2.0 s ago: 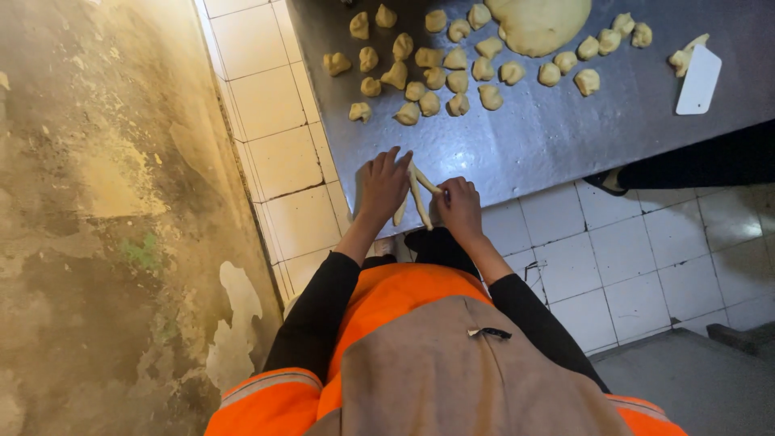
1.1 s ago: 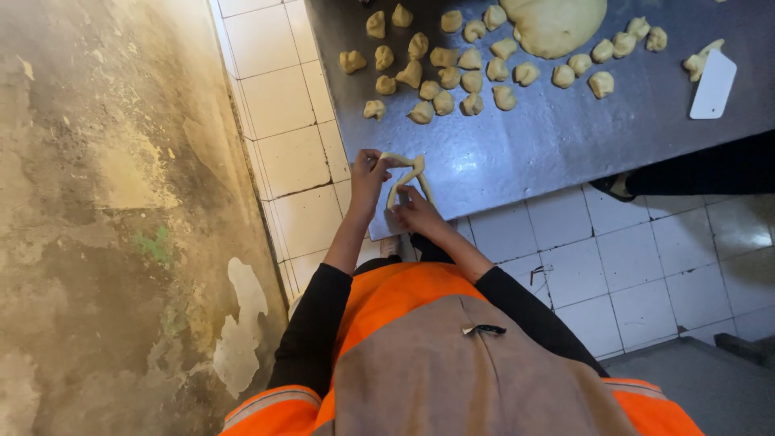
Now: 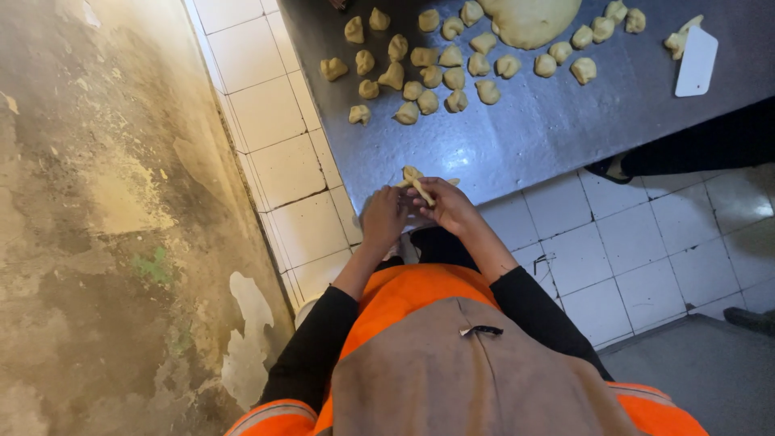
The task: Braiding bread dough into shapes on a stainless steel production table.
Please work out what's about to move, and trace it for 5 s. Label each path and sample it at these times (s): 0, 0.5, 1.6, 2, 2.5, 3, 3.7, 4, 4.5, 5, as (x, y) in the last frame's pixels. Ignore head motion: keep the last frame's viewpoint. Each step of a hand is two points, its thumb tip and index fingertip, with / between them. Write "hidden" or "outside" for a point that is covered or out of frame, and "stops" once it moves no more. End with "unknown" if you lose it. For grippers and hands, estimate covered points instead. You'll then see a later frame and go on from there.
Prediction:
braided dough: (417, 185) (414, 190) (407, 201) (417, 197) (416, 198) (416, 197) (412, 200) (414, 198) (413, 199) (407, 198)
left hand: (411, 209)/(406, 199) (400, 193)/(399, 188) (418, 221)/(420, 211) (411, 203)/(408, 174) (396, 217)/(391, 197) (418, 220)/(416, 211) (412, 230)/(402, 216) (403, 222)/(401, 214) (412, 218)/(410, 214) (414, 228)/(412, 215)
right hand: (424, 184)/(421, 180) (412, 216)/(405, 203) (418, 208)/(421, 199) (408, 237)/(410, 220) (436, 212)/(438, 209) (435, 214)/(430, 204) (423, 220)/(428, 215) (422, 224)/(426, 223) (423, 242)/(417, 230) (433, 218)/(434, 215)

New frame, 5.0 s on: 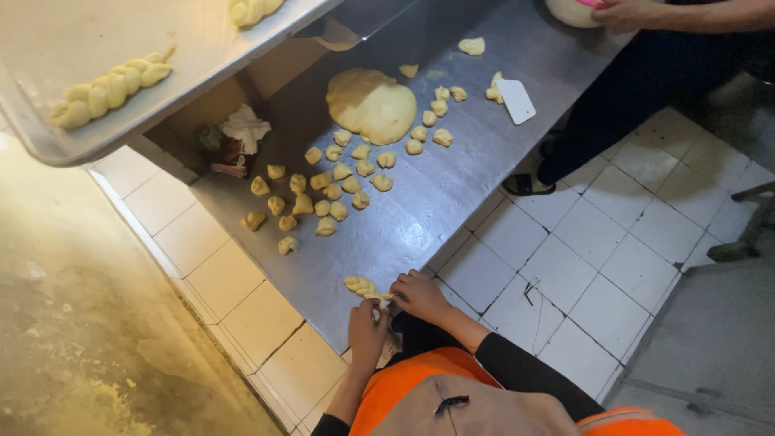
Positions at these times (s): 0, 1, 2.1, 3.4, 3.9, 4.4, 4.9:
braided dough: (366, 291) (371, 291) (371, 287) (355, 248) (304, 77) outside outside
left hand: (385, 312)/(378, 302) (378, 318)/(376, 309) (382, 319)/(384, 307) (316, 253)/(322, 238) (214, 57)/(216, 50) outside outside
right hand: (394, 296)/(395, 292) (392, 313)/(393, 311) (390, 304)/(392, 302) (377, 257)/(379, 242) (342, 38)/(330, 17) outside outside

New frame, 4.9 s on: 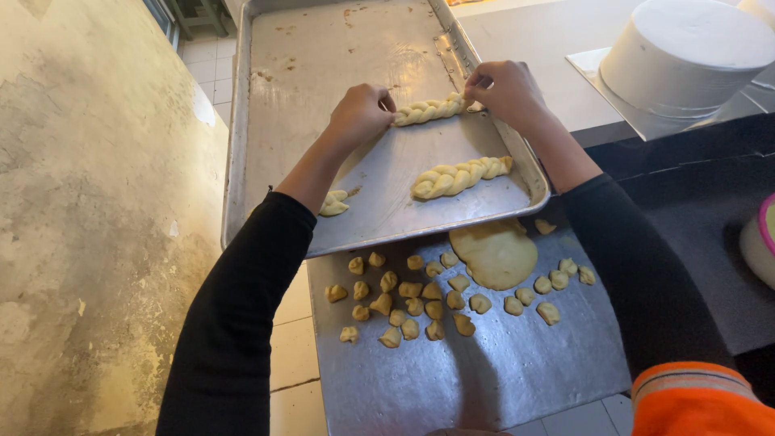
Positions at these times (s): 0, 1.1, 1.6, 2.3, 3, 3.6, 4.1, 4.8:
small piece of dough: (390, 338) hidden (389, 350) (489, 386) (490, 364) hidden hidden hidden
left hand: (389, 119)/(391, 117) (439, 290)/(450, 285) (388, 363)/(386, 350) (459, 415)/(461, 387) (463, 420)/(472, 404) unknown
right hand: (471, 92)/(469, 89) (596, 183)/(602, 176) (634, 415)/(630, 409) (463, 408)/(470, 385) (474, 380)/(488, 349) unknown

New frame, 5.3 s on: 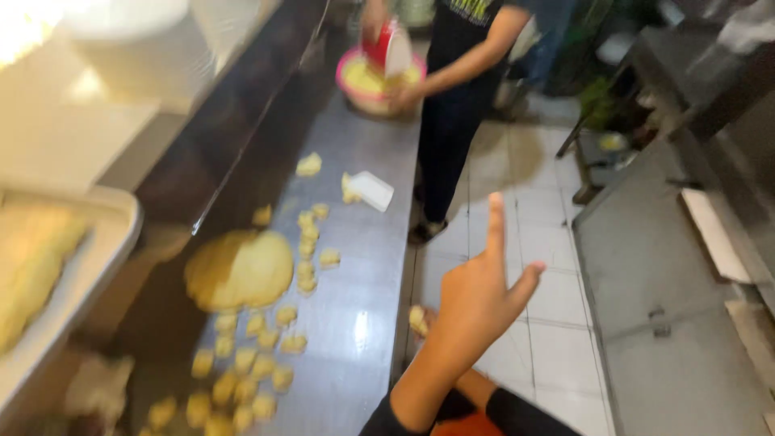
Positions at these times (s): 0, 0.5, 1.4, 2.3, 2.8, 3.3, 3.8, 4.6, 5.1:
small piece of dough: (419, 320) (367, 343) hidden hidden hidden (361, 341) (365, 343) (371, 345) (370, 347)
left hand: (535, 257)/(483, 189) (493, 327)/(437, 258) (364, 384)/(341, 376) (362, 336)/(333, 320) (354, 347)/(329, 348) (374, 344)/(343, 342) (364, 361)/(339, 357) (398, 373)/(365, 370) (325, 349)/(300, 348)
right hand: (425, 320)/(411, 313) (368, 335)/(360, 334) (320, 380)/(297, 349) (367, 375)/(328, 345) (355, 343)/(332, 331) (367, 337)/(342, 331) (369, 360)/(340, 351) (395, 356)/(368, 351) (332, 348)/(312, 336)

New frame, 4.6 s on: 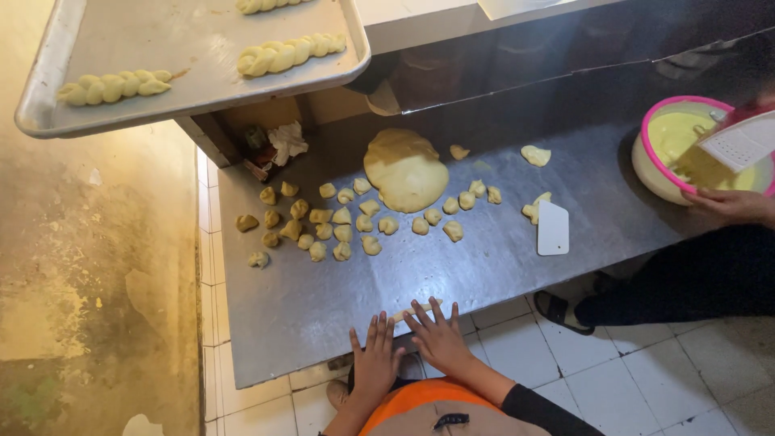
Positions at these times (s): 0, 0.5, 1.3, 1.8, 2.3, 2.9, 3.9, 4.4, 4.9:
small piece of dough: (409, 312) (408, 312) (407, 311) (349, 305) (336, 307) hidden (355, 303) stops
small piece of dough: (371, 245) (371, 245) (371, 245) (371, 245) (371, 245) (410, 268) (416, 307) (421, 297) (426, 288)
left hand: (402, 348)/(389, 317) (390, 274)/(380, 253) (381, 324)/(381, 311) (353, 333)/(347, 328) (341, 344)/(336, 340) (369, 297)/(363, 274) (392, 314)/(381, 283) (448, 309)/(442, 280) (448, 285)/(441, 262)
right hand: (413, 338)/(405, 311) (391, 280)/(393, 257) (430, 302)/(430, 293) (368, 273)/(359, 271) (363, 277)/(357, 270) (424, 278)/(412, 268) (405, 332)/(410, 296) (404, 290)/(419, 258) (420, 298)/(426, 264)

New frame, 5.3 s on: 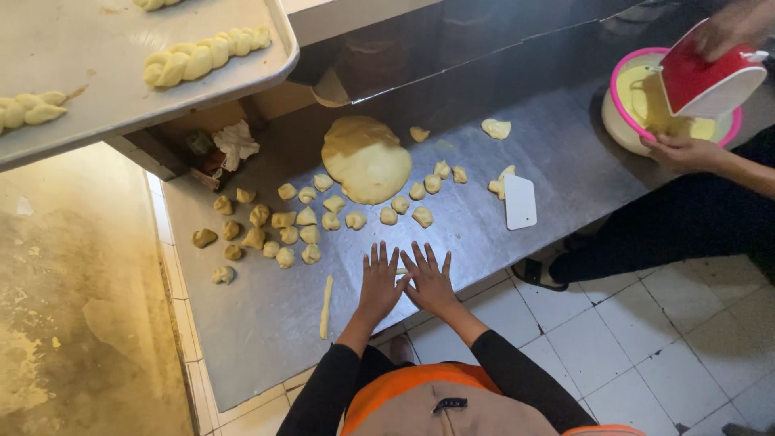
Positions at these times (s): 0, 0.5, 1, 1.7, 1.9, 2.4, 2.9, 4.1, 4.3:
small piece of dough: (401, 271) (396, 290) (391, 270) (387, 295) (386, 292) (350, 300) (347, 305) stops
small piece of dough: (423, 217) (423, 217) (423, 217) (423, 217) (423, 217) (423, 217) (423, 217) (412, 284) (402, 275)
left hand: (411, 276)/(396, 250) (402, 322)/(385, 291) (391, 274)/(379, 251) (373, 292)/(369, 277) (379, 298)/(375, 290) (329, 287)/(335, 280) (332, 281)/(327, 280) (322, 351)/(321, 337) (326, 357)/(319, 340)
right hand: (402, 284)/(402, 253) (410, 305)/(409, 277) (401, 265)/(407, 242) (408, 291)/(409, 290) (402, 286)/(399, 287) (373, 321)/(369, 310) (367, 331)/(361, 318) (419, 299)/(407, 273) (386, 274)/(394, 243)

